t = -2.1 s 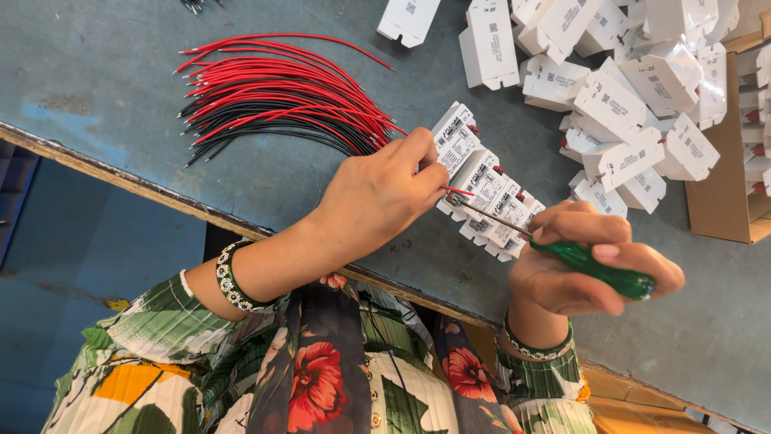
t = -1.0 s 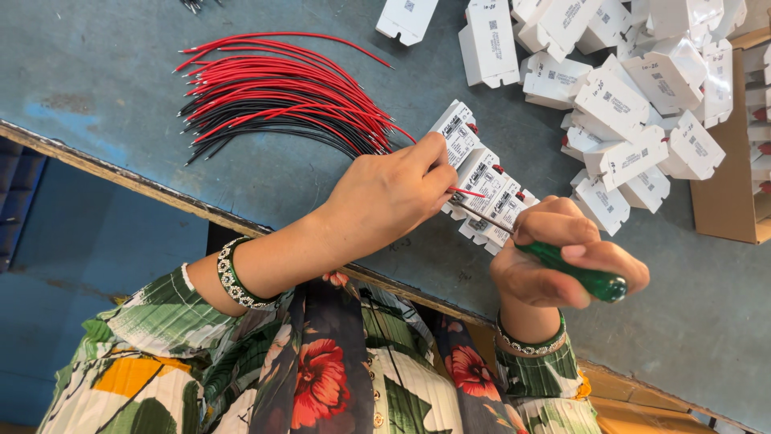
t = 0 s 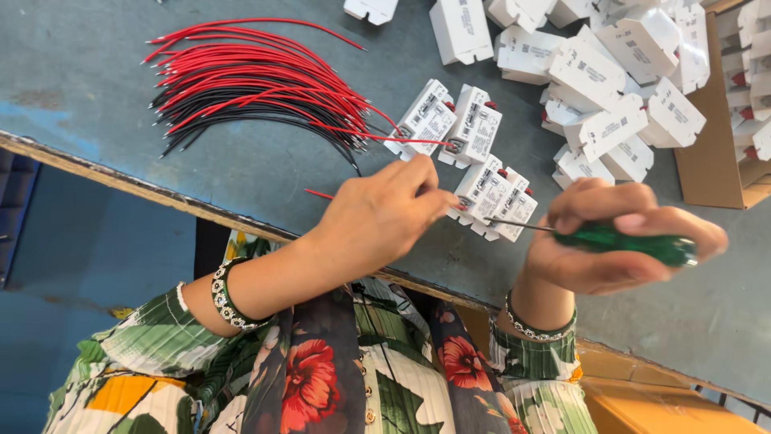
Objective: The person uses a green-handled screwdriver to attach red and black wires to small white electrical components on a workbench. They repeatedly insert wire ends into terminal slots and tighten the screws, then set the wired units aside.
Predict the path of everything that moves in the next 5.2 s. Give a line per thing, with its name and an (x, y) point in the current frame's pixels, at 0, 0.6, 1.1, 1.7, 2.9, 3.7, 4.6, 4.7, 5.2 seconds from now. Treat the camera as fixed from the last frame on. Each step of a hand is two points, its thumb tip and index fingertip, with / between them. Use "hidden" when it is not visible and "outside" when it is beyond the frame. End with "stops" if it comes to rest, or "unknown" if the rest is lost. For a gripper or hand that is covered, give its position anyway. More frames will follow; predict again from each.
green-handled screwdriver: (590, 236) (566, 228) (565, 224) (564, 224) (675, 242) (645, 229) (608, 241) (595, 245) (584, 298)
white electrical component: (479, 190) (479, 190) (479, 190) (479, 190) (495, 178) (509, 154) stops
red wire: (379, 201) (378, 189) (383, 183) (383, 171) (416, 167) (428, 153) stops
left hand: (445, 215)/(446, 203) (431, 200)/(434, 190) (439, 196)/(436, 188) (445, 191)/(436, 181) (459, 233)/(477, 209) (462, 240)/(480, 210) (289, 27)/(271, 21) (299, 65)/(288, 55) (443, 255)/(438, 246)
right hand: (652, 263)/(636, 215) (624, 260)/(611, 212) (616, 257)/(605, 212) (618, 274)/(605, 218) (756, 285)/(720, 221) (719, 256)/(676, 222) (722, 256)/(698, 217) (723, 258)/(682, 233) (749, 370)/(626, 324)

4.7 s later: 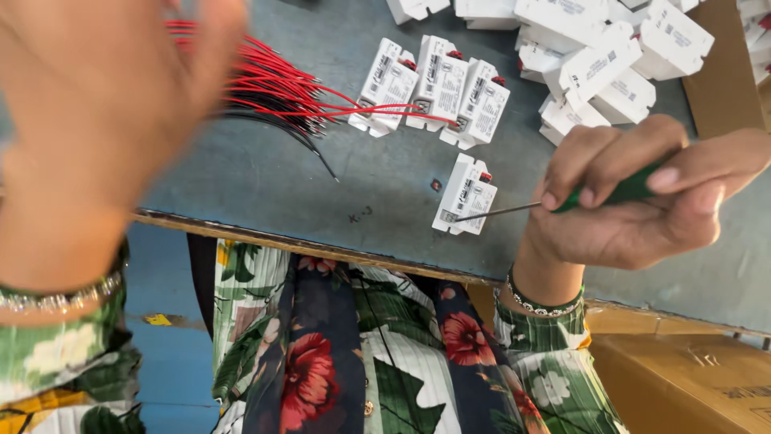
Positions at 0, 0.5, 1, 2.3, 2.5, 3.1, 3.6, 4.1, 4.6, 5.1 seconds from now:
green-handled screwdriver: (578, 198) (575, 257) (563, 264) (535, 265) (604, 281) (536, 218) (554, 182) (578, 152) (489, 128) (485, 138)
white electrical component: (385, 87) (385, 87) (385, 87) (385, 87) (385, 87) (401, 105) (377, 114) stops
white electrical component: (437, 83) (437, 83) (437, 83) (437, 83) (437, 83) (436, 120) (424, 113) stops
white electrical component: (477, 105) (477, 105) (477, 105) (477, 105) (477, 105) (465, 136) (452, 138) stops
white electrical component: (465, 195) (465, 195) (465, 195) (465, 195) (465, 195) (501, 202) (488, 174) (378, 197) stops
red wire: (352, 110) (352, 110) (352, 110) (352, 110) (352, 110) (352, 110) (352, 110) (352, 110) (314, 136) (285, 151)
red wire: hidden (354, 221) (361, 219) (368, 213) (377, 223) (414, 188) (393, 174) stops
left hand: (218, 44)/(201, 34) (423, 228)/(414, 220) (424, 227)/(418, 218) (444, 227)/(434, 218) (420, 238)/(419, 209) (445, 159)/(483, 109) (359, 113)/(369, 29) (269, 152)/(241, 86) (267, 158)/(275, 133) (249, 108)/(239, 91)
right hand: (725, 194)/(674, 171) (763, 318)/(623, 280) (733, 323)/(616, 287) (648, 313)/(557, 276) (594, 290)/(583, 243) (479, 215)/(515, 166) (501, 184)/(531, 135) outside/(652, 174) (634, 95)/(543, 137) (636, 111)/(539, 147)

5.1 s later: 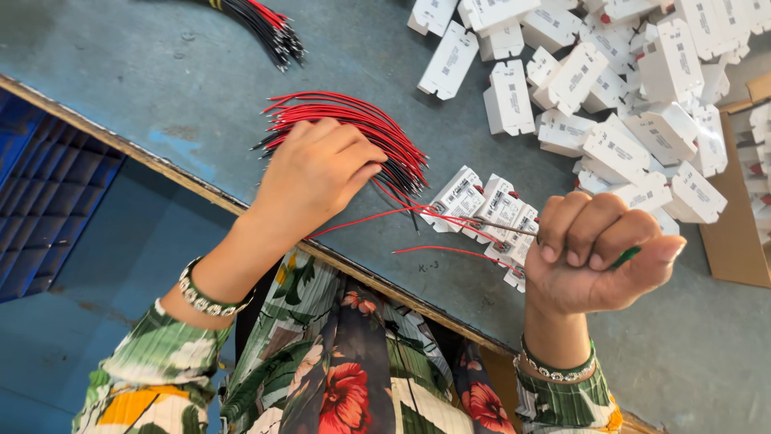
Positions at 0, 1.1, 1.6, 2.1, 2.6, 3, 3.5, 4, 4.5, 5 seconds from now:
green-handled screwdriver: (560, 240) (547, 228) (548, 229) (549, 229) (549, 229) (546, 231) (538, 230) stops
bunch of black wires: (349, 157) (355, 136) (357, 159) (354, 135) (356, 130) (374, 133) (374, 153) (363, 134) (348, 79) (355, 95)
left hand: (377, 172)/(377, 160) (380, 165)/(384, 133) (377, 166)/(381, 154) (377, 150)/(376, 130) (377, 138)/(382, 123) (409, 157)/(404, 138) (414, 184)/(418, 174) (409, 179)/(412, 165) (390, 114)/(384, 92) (384, 111)/(383, 103)
right hand: (689, 249)/(603, 257) (683, 242)/(593, 246) (678, 243)/(593, 249) (675, 243)/(593, 247) (674, 241)/(590, 245) (671, 242)/(587, 249) (678, 240)/(586, 249) (679, 245)/(584, 247) (682, 240)/(589, 244) (672, 245)/(586, 248)

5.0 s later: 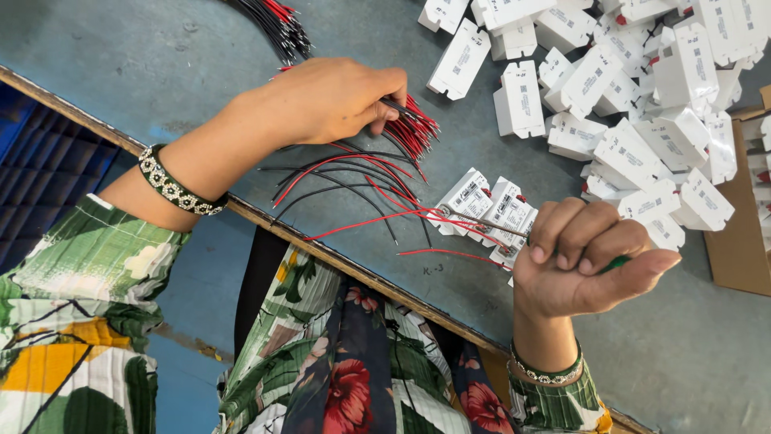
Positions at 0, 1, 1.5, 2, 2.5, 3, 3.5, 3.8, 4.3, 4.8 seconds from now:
green-handled screwdriver: (546, 242) (541, 244) (541, 244) (541, 243) (535, 247) (538, 254) (548, 249) (544, 235) (547, 232) (563, 227)
bunch of black wires: (367, 102) (362, 115) (359, 108) (328, 125) (300, 140) (351, 183) (374, 178) (376, 169) stops
left hand: (393, 114)/(391, 105) (394, 138)/(391, 122) (395, 127)/(400, 117) unknown
right hand: (685, 264)/(595, 261) (675, 267)/(592, 264) (675, 265)/(590, 264) (672, 266)/(590, 262) (664, 268)/(583, 266) (662, 281)/(579, 272) (694, 285)/(590, 271) (703, 282)/(595, 261) (709, 289)/(600, 258) (708, 275)/(624, 236)

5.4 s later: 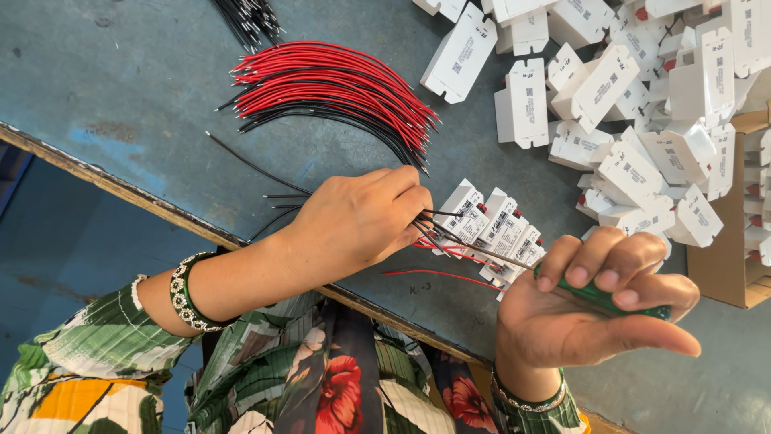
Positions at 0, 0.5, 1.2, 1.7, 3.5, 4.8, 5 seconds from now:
green-handled screwdriver: (557, 278) (540, 300) (535, 317) (580, 351) (526, 335) (582, 334) (574, 342)
white electrical component: (495, 223) (495, 223) (495, 223) (495, 223) (467, 245) (483, 246) (483, 246)
red wire: (442, 248) (442, 248) (442, 248) (442, 248) (408, 298) hidden hidden
red wire: (442, 272) (442, 272) (442, 272) (442, 272) (415, 306) (466, 312) (466, 312)
bunch of black wires: (359, 207) (358, 208) (369, 212) (322, 185) hidden (395, 272) (401, 276)
left hand: (418, 237)/(413, 214) (415, 237)/(409, 215) (428, 237)/(417, 218) (403, 167)/(392, 157) (464, 55)/(472, 68) (453, 281)/(451, 269) (452, 287)/(464, 269)
right hand: (699, 354)/(617, 296) (608, 375)/(596, 315) (590, 389)/(583, 320) (679, 413)/(617, 340) (497, 334)/(494, 303) (707, 387)/(609, 347) (695, 411)/(603, 354)

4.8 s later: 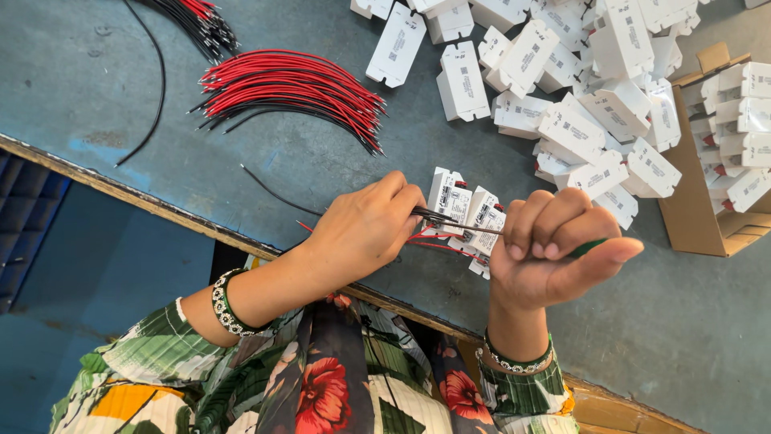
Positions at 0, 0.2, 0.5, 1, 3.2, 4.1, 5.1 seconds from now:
green-handled screwdriver: (530, 237) (517, 239) (503, 230) (500, 223) (574, 233) (557, 240) (538, 251)
bunch of black wires: (361, 217) (365, 217) (369, 209) (376, 206) (265, 62) (400, 223) (404, 224)
left hand: (416, 221)/(412, 209) (415, 224)/(422, 203) (424, 218)/(429, 189) (429, 215)/(436, 187) (373, 92)/(369, 72) (445, 234)/(452, 217) (461, 235)/(460, 215)
right hand: (641, 254)/(558, 248) (622, 266)/(549, 250) (596, 259)/(541, 247) (594, 256)/(539, 248) (729, 218)/(627, 238) (676, 232)/(592, 245) (624, 276)/(577, 264)

